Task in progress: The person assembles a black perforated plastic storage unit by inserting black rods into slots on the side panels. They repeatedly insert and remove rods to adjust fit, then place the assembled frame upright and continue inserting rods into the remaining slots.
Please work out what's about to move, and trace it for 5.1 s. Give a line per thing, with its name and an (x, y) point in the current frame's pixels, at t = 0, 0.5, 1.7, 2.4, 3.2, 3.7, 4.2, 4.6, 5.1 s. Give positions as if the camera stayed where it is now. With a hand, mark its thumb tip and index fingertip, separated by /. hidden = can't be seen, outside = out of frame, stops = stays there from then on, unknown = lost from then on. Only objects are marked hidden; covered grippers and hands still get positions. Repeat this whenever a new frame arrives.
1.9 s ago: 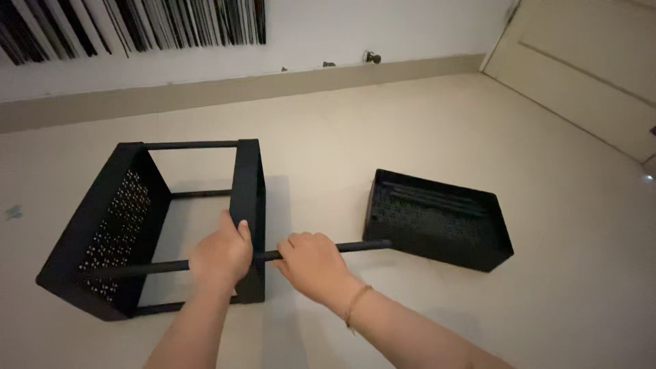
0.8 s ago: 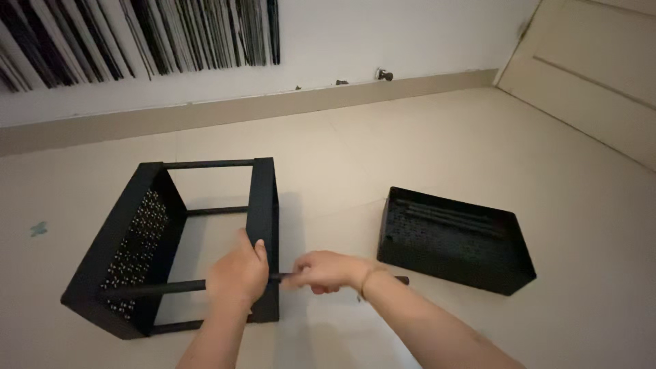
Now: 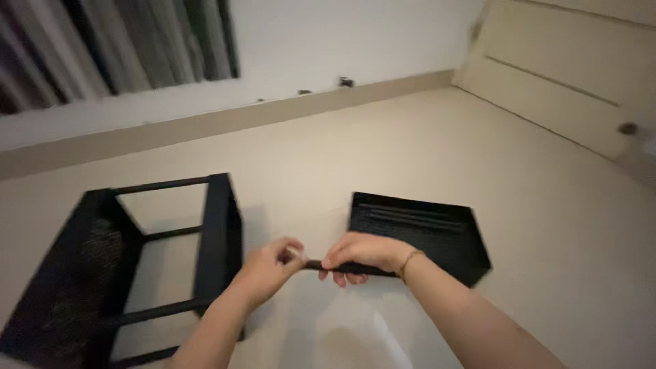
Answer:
black perforated tray: (74, 282) (74, 282) (74, 282) (74, 282) (80, 247) (90, 267) (78, 285) outside outside
black perforated tray: (219, 251) (219, 251) (234, 246) (235, 243) (251, 210) (270, 225) (266, 239) (255, 248) (254, 245)
black rod: (354, 269) (417, 239) hidden hidden hidden hidden hidden hidden hidden
black rod: (149, 314) hidden (141, 307) (124, 312) (177, 326) (191, 353) outside stops
black rod: (161, 186) (161, 186) (161, 186) (161, 186) (154, 140) (172, 199) (166, 254) (145, 266) (129, 270)
black rod: (171, 234) (171, 234) (171, 234) (171, 234) (154, 150) (156, 162) (111, 198) stops
black rod: (144, 358) (144, 358) (144, 358) (144, 358) (160, 288) (177, 288) (165, 299) stops
left hand: (300, 262)/(296, 253) (379, 239)/(366, 230) (225, 293)/(214, 287) (232, 295)/(223, 279) (126, 312)/(73, 310) (142, 325)/(95, 325) (145, 345)/(116, 365) (237, 257)/(225, 237) (237, 257)/(221, 239)
right hand: (325, 267)/(326, 280) (461, 254)/(455, 235) (222, 302)/(246, 235) (225, 291)/(240, 249) (261, 279)/(252, 245) (263, 285)/(269, 266) (240, 269)/(272, 218) (235, 261)/(267, 202) (237, 263)/(270, 201)

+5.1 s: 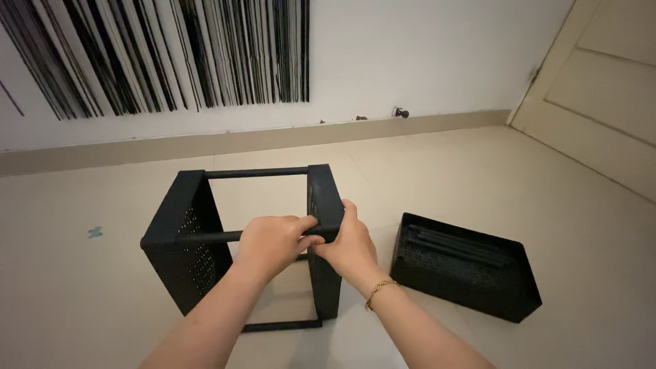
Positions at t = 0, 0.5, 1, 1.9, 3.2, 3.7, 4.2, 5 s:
black perforated tray: (184, 238) (184, 238) (202, 241) (228, 248) (227, 251) (227, 252) (221, 258) (215, 247)
black perforated tray: (325, 238) (335, 236) (339, 232) (345, 242) (346, 241) (343, 234) (364, 249) (371, 249)
black rod: (275, 326) (275, 326) (275, 310) (289, 323) (289, 323) (291, 322) (295, 283) hidden
black rod: (241, 236) (242, 227) (253, 236) (288, 291) (289, 290) (286, 314) (290, 275) hidden
black rod: (256, 172) (256, 172) (264, 169) (287, 182) (287, 182) (282, 176) (291, 214) (288, 244)
black rod: (281, 256) (281, 256) (278, 248) (293, 227) (293, 227) (289, 217) (294, 178) (282, 180)
left hand: (322, 240)/(308, 224) (308, 222)/(295, 222) (183, 213)/(159, 213) (235, 290)/(177, 249) (311, 290)/(307, 257) (231, 253)/(209, 252) (235, 265)/(194, 246) (358, 247)/(342, 238)
right hand: (316, 247)/(347, 200) (337, 212)/(350, 205) (345, 205)/(346, 194) (341, 297)/(357, 263) (340, 264)/(355, 257) (339, 257)/(347, 237) (345, 267)/(361, 241) (350, 252)/(378, 225)

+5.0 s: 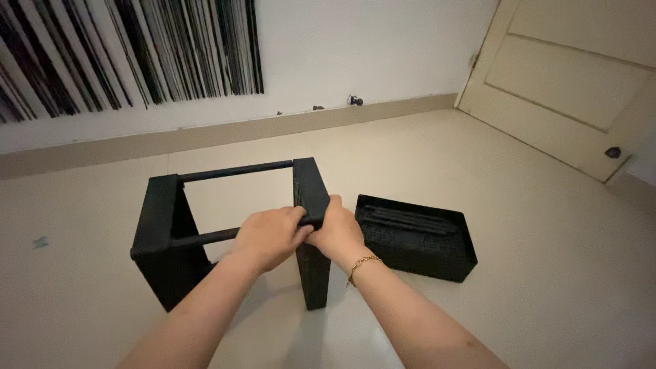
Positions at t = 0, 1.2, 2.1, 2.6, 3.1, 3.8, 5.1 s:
black perforated tray: (168, 241) (168, 241) (168, 241) (168, 241) (168, 241) (173, 257) (217, 258)
black perforated tray: (313, 228) (344, 196) (418, 205) (416, 217) (417, 219) (419, 226) (419, 226)
black rod: (236, 233) (206, 234) hidden hidden hidden (227, 241) (270, 226)
left hand: (309, 230)/(294, 223) (336, 164)/(306, 165) (363, 196)/(364, 196) (355, 212)/(353, 209) (362, 210)/(347, 208) (164, 186)/(122, 162) (205, 198)/(174, 201)
right hand: (302, 236)/(328, 208) (326, 207)/(348, 180) (481, 241)/(483, 231) (473, 241)/(480, 238) (473, 240)/(490, 234) (229, 253)/(233, 223) (219, 236)/(245, 235)

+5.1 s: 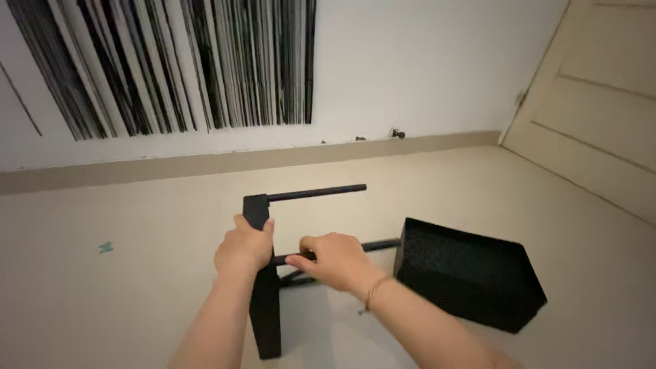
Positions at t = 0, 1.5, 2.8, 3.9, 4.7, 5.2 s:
right hand: (292, 258)/(311, 259) (299, 273)/(318, 260) (284, 277)/(311, 271) (292, 271)/(309, 259) (308, 285)/(310, 260) (306, 269)/(311, 250)

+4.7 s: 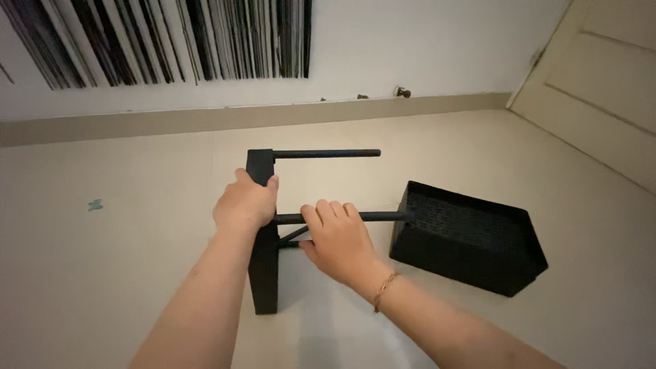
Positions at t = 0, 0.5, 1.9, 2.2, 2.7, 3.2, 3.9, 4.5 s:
right hand: (306, 243)/(308, 217) (304, 226)/(309, 207) (304, 230)/(313, 217) (293, 218)/(322, 225) (297, 236)/(313, 216) (299, 226)/(308, 208) (297, 237)/(307, 219) (303, 227)/(310, 209)

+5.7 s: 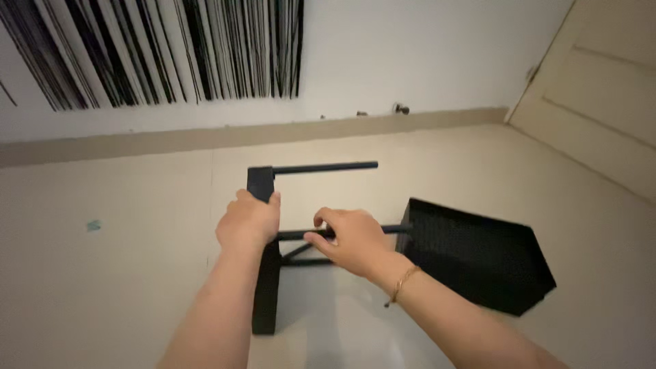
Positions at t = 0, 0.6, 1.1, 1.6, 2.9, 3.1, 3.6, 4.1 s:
black perforated tray: (265, 254) (263, 259) (267, 252) (263, 255) (242, 235) (242, 235) (242, 235) (208, 239)
black rod: (343, 232) (342, 240) (350, 238) (346, 235) (468, 242) (474, 245) (459, 237) hidden
left hand: (276, 197)/(245, 203) (279, 197)/(246, 201) (280, 197)/(248, 201) (278, 198)/(245, 204) (415, 226)/(411, 230) (433, 227)/(416, 223) (307, 247)/(297, 239) (276, 260)/(269, 253)
right hand: (311, 239)/(322, 231) (312, 240)/(316, 241) (308, 240)/(323, 249) (300, 249)/(302, 236) (516, 258)/(505, 249) (515, 258)/(512, 247) (421, 238)/(417, 226) (321, 249)/(316, 231)

